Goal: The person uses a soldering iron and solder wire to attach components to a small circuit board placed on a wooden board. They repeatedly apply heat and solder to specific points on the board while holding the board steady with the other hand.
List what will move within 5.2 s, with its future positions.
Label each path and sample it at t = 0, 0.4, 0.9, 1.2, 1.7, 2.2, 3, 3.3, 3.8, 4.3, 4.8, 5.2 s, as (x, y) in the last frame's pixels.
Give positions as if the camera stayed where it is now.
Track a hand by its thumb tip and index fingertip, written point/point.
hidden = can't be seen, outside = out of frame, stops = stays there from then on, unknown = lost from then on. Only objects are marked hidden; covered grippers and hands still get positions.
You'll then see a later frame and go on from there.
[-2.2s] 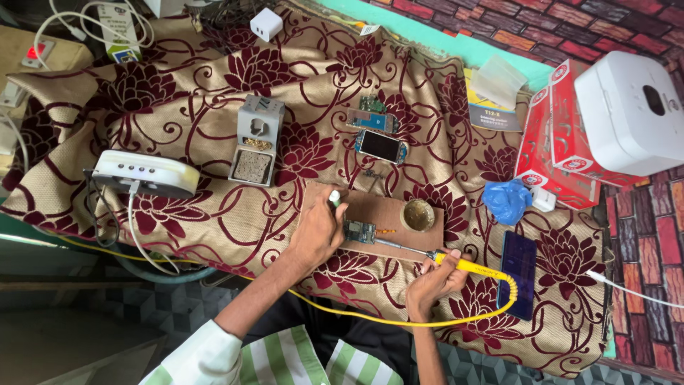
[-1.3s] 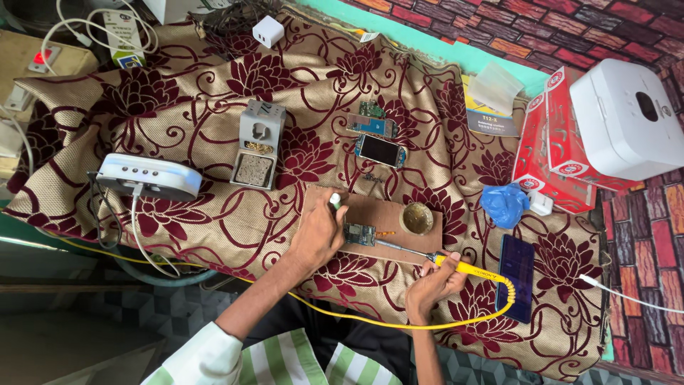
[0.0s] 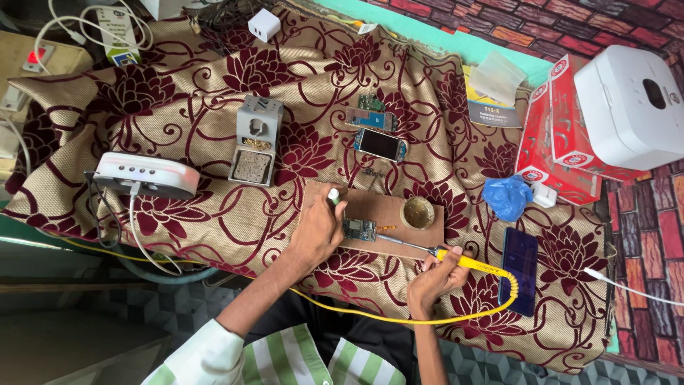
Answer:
yellow soldering iron: (447, 256) (446, 256) (440, 258) (432, 258) (420, 252) (409, 288) (468, 274) (460, 260) (448, 260) (440, 261) stops
left hand: (344, 203)/(342, 193) (343, 203)/(340, 191) (342, 201)/(342, 193) (343, 201)/(341, 194) (342, 200)/(337, 191) (342, 200)/(333, 184) (340, 202)/(334, 186) (340, 203)/(335, 188) (338, 204)/(337, 192) (339, 203)/(333, 186) stops
right hand: (458, 249)/(445, 258) (455, 249)/(444, 260) (451, 249)/(440, 259) (436, 247)/(434, 255) (410, 239)/(415, 255) (402, 284)/(409, 286) (484, 273)/(469, 271) (481, 260)/(464, 260) (460, 258)/(445, 260) (451, 260)/(437, 260) (455, 261)/(441, 260) (458, 262)/(443, 260)

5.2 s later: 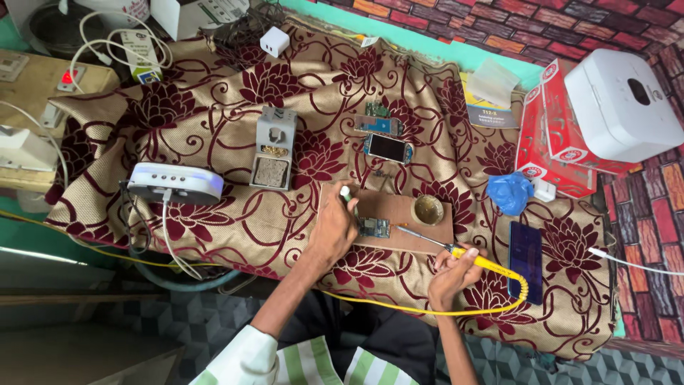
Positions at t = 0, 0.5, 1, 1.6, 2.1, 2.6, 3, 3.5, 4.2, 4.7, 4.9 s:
left hand: (355, 197)/(353, 182) (356, 198)/(351, 182) (353, 200)/(355, 183) (351, 205)/(356, 187) (347, 209)/(354, 193) (348, 211)/(351, 188) (354, 207)/(355, 189) (349, 208)/(350, 186) stops
right hand: (476, 249)/(462, 249) (471, 244)/(456, 244) (472, 247)/(456, 243) (469, 247)/(455, 246) (464, 245)/(451, 245) stops

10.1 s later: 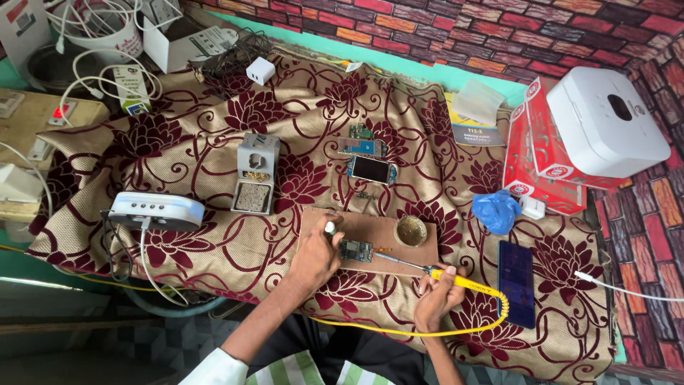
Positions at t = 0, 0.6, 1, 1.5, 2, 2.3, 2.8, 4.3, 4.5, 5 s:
yellow soldering iron: (440, 275) (437, 275) (439, 276) (439, 275) (435, 281) (448, 280) (457, 282) (436, 272) (437, 271) (459, 277)
right hand: (452, 269)/(438, 272) (446, 268)/(435, 272) (448, 268)/(436, 271) (445, 266)/(435, 272) (442, 273)/(436, 277) (458, 276)/(445, 275) (465, 292)/(465, 278) (433, 275)/(442, 264) (439, 278)/(446, 266) (477, 277)/(457, 268)

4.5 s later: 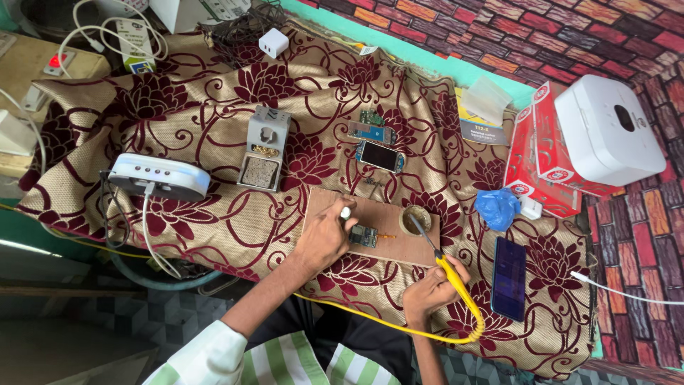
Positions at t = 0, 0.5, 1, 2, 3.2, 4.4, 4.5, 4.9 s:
yellow soldering iron: (444, 263) (460, 271) (442, 269) (443, 267) (433, 244) (430, 232) (431, 236) (425, 226)
left hand: (356, 220)/(352, 206) (357, 220)/(353, 204) (356, 222)/(350, 211) (357, 222)/(352, 209) (355, 214)/(351, 204) (357, 216)/(350, 188) (355, 215)/(348, 186) (361, 223)/(357, 202)
right hand: (447, 269)/(451, 258) (478, 271)/(458, 262) (454, 264)/(443, 261) (455, 261)/(441, 260) (423, 236)/(427, 243) (419, 232)/(424, 227) (418, 233)/(425, 226) (407, 223)/(416, 230)

